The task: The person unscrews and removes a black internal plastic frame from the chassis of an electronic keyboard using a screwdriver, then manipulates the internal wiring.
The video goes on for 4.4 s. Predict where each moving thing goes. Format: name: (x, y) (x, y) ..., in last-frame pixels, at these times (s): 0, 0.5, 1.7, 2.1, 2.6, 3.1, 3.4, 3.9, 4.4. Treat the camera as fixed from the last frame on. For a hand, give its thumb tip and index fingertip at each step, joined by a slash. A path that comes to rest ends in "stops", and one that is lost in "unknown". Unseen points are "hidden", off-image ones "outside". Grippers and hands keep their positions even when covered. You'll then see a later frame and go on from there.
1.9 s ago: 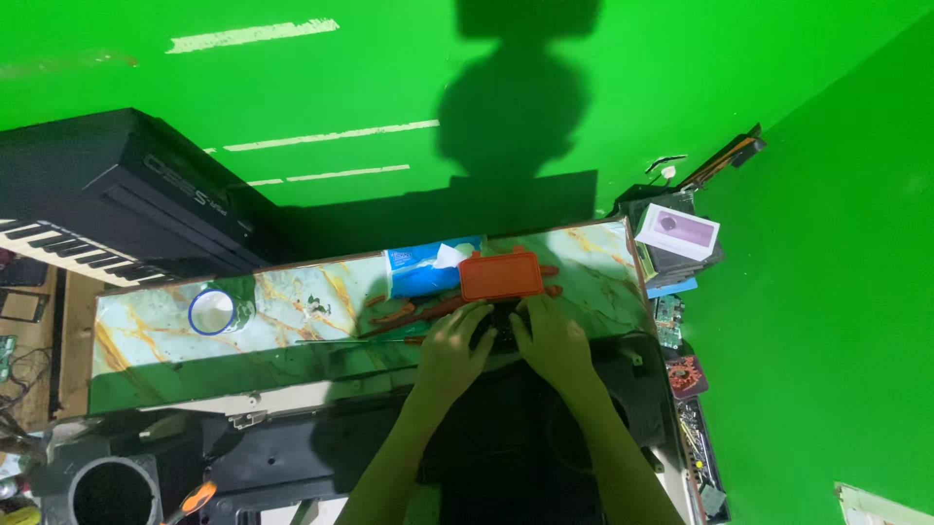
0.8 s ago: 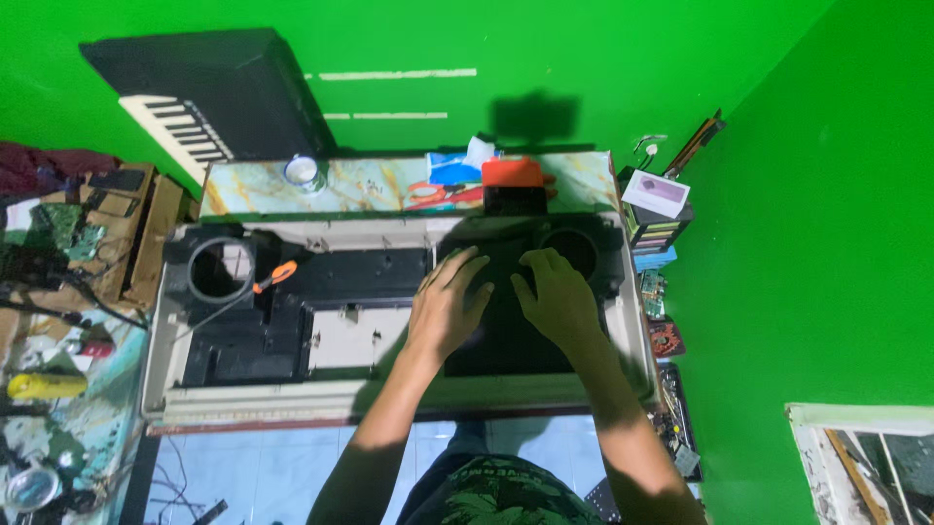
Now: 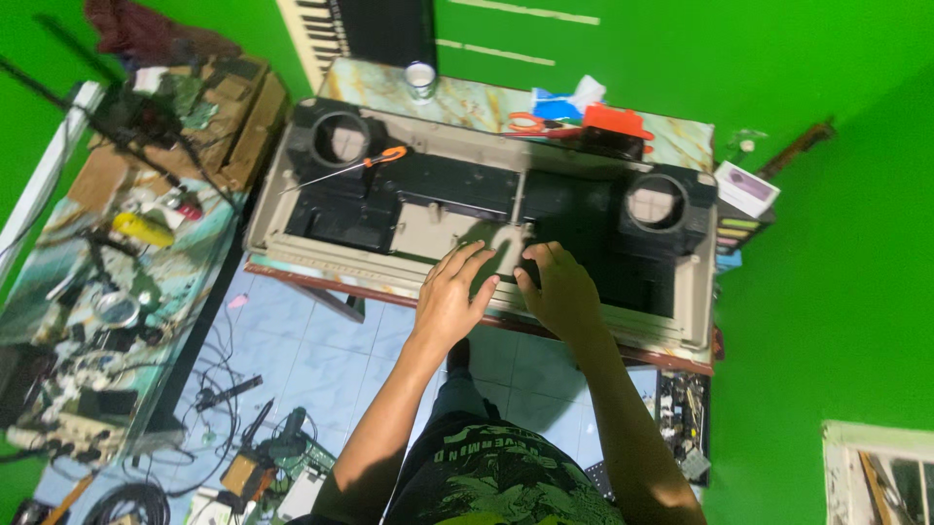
orange-handled screwdriver: (362, 165) (362, 165) (362, 165) (362, 165) (362, 165) (358, 194) (350, 196) (246, 169) (118, 136)
left hand: (493, 278)/(490, 253) (352, 286)/(339, 262) (205, 232)/(198, 210) (262, 211)/(261, 197) (290, 201)/(294, 189) (287, 209)/(299, 199) (263, 193)/(269, 181) (187, 179)/(196, 172) (185, 182)/(196, 177)
right hand: (518, 272)/(530, 258) (376, 270)/(376, 252) (237, 213)/(241, 198) (275, 199)/(280, 190) (307, 212)/(303, 200) (301, 199)/(304, 192) (305, 199)/(306, 196) (219, 176)/(227, 179) (108, 137)/(114, 126)

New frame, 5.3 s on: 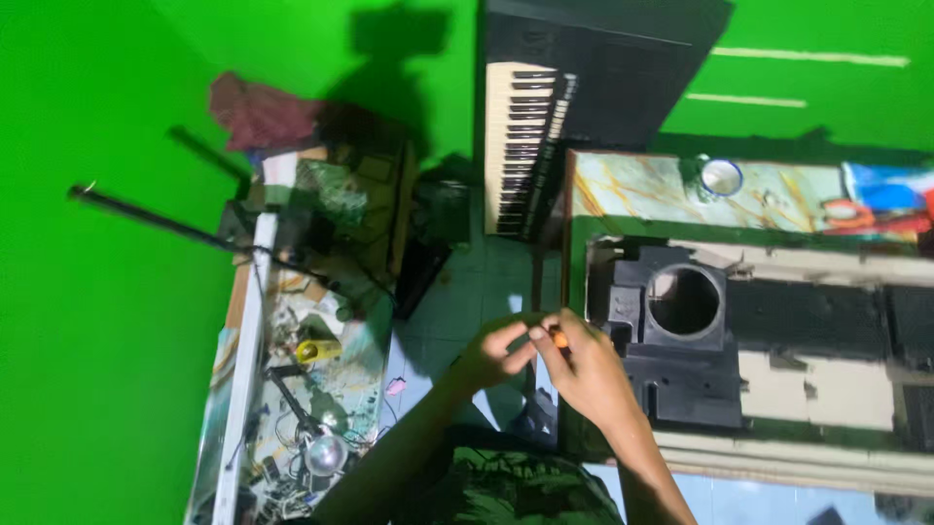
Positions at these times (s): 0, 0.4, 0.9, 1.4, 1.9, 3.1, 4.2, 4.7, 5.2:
orange-handled screwdriver: (556, 338) (518, 307) (561, 318) (645, 332) (680, 359) (622, 369) hidden hidden hidden
left hand: (538, 347)/(545, 324) (504, 315)/(514, 299) (538, 322)/(548, 307) (604, 330)/(617, 318) (627, 351)/(637, 343) (595, 362)/(608, 365) (591, 354)/(593, 350) (602, 357)/(606, 354) (606, 361)/(609, 358)
right hand: (536, 333)/(546, 331) (503, 302)/(515, 299) (544, 307)/(558, 319) (628, 317)/(632, 322) (661, 340)/(661, 353) (610, 356)/(597, 368) (641, 360)/(606, 375) (625, 365)/(602, 375) (628, 366)/(615, 378)

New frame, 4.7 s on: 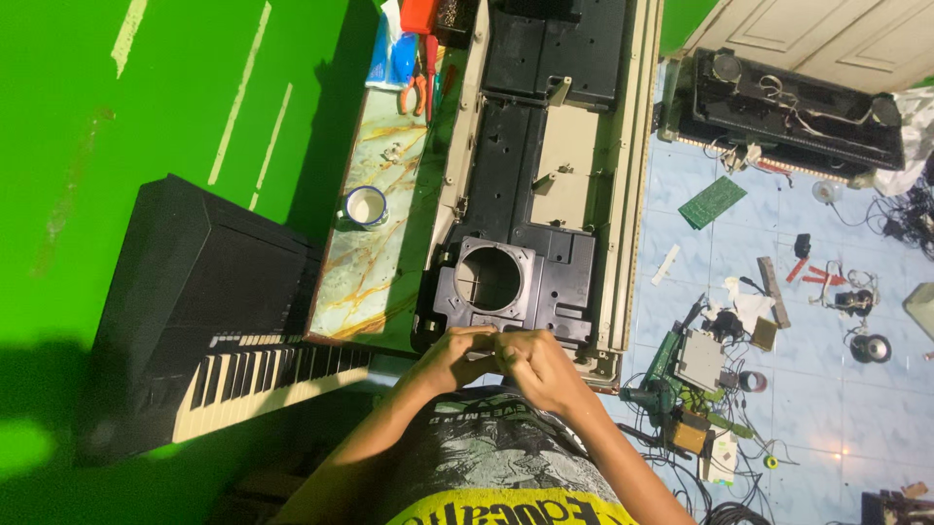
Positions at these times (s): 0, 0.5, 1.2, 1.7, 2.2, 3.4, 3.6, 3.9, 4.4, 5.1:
left hand: (506, 365)/(503, 360) (509, 362)/(506, 355) (499, 369)/(499, 362) (501, 368)/(506, 360) (501, 367)/(506, 362) (461, 342)/(501, 358) (457, 342)/(500, 352) (498, 363)/(499, 354) (493, 360)/(499, 358) (503, 362)/(505, 347)
right hand: (516, 353)/(523, 371) (518, 354)/(527, 361) (508, 355)/(523, 377) (518, 343)/(522, 372) (514, 350)/(522, 371) (500, 351)/(515, 349) (497, 351)/(516, 350) (492, 349)/(519, 353) (495, 364)/(513, 353) (499, 353)/(527, 353)

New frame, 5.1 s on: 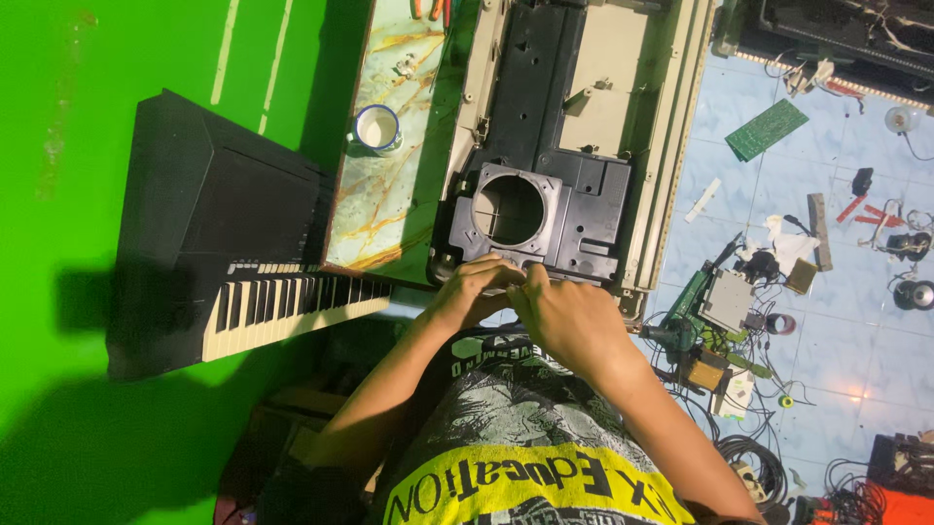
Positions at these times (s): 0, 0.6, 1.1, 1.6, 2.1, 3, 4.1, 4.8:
left hand: (520, 298)/(523, 283) (527, 301)/(533, 285) (527, 304)/(532, 287) (526, 305)/(533, 287) (515, 280)/(528, 298) (522, 308)/(523, 295) (524, 305)/(524, 291) (496, 278)/(518, 289)
right hand: (516, 290)/(546, 290) (529, 298)/(553, 292) (529, 302)/(550, 290) (529, 307)/(545, 296) (528, 305)/(543, 293) (531, 310)/(541, 295) (525, 299)/(538, 280) (511, 303)/(527, 284)

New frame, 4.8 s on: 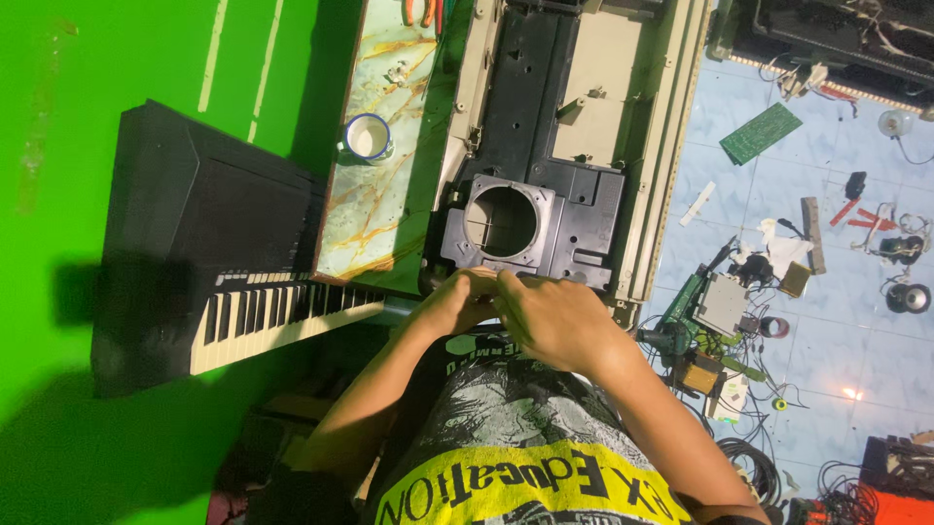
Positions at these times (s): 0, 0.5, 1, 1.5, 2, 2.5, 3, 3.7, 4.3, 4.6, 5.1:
left hand: (485, 284)/(507, 295) (499, 310)/(501, 297) (491, 307)/(492, 306) (493, 303)/(496, 301) (498, 303)/(502, 294) (509, 300)/(504, 297) (503, 312)/(512, 300) (500, 290)/(508, 302) (506, 313)/(511, 301) (481, 279)/(505, 293) (500, 314)/(493, 308)

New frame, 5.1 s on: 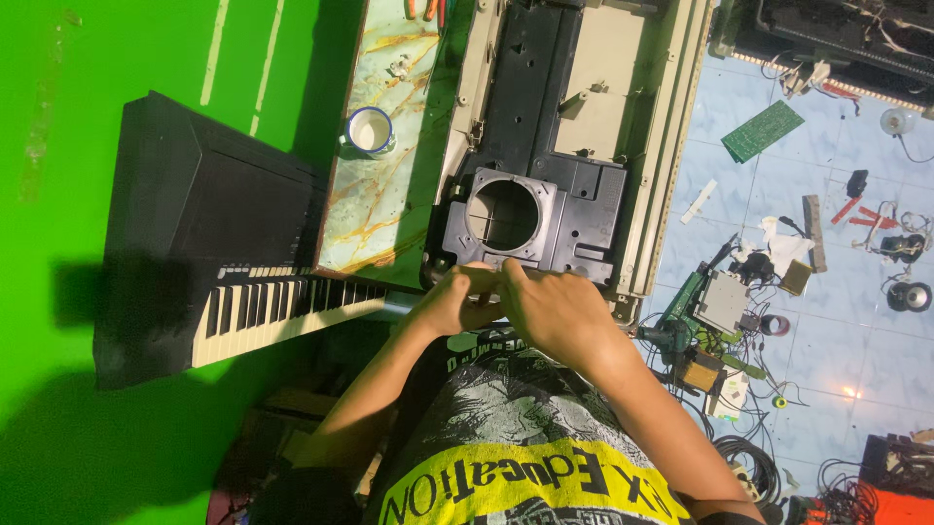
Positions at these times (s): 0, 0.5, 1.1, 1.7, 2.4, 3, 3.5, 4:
left hand: (503, 310)/(496, 304) (501, 306)/(507, 297) (509, 314)/(503, 301) (502, 308)/(505, 298) (505, 302)/(515, 290) (508, 297)/(516, 282) stops

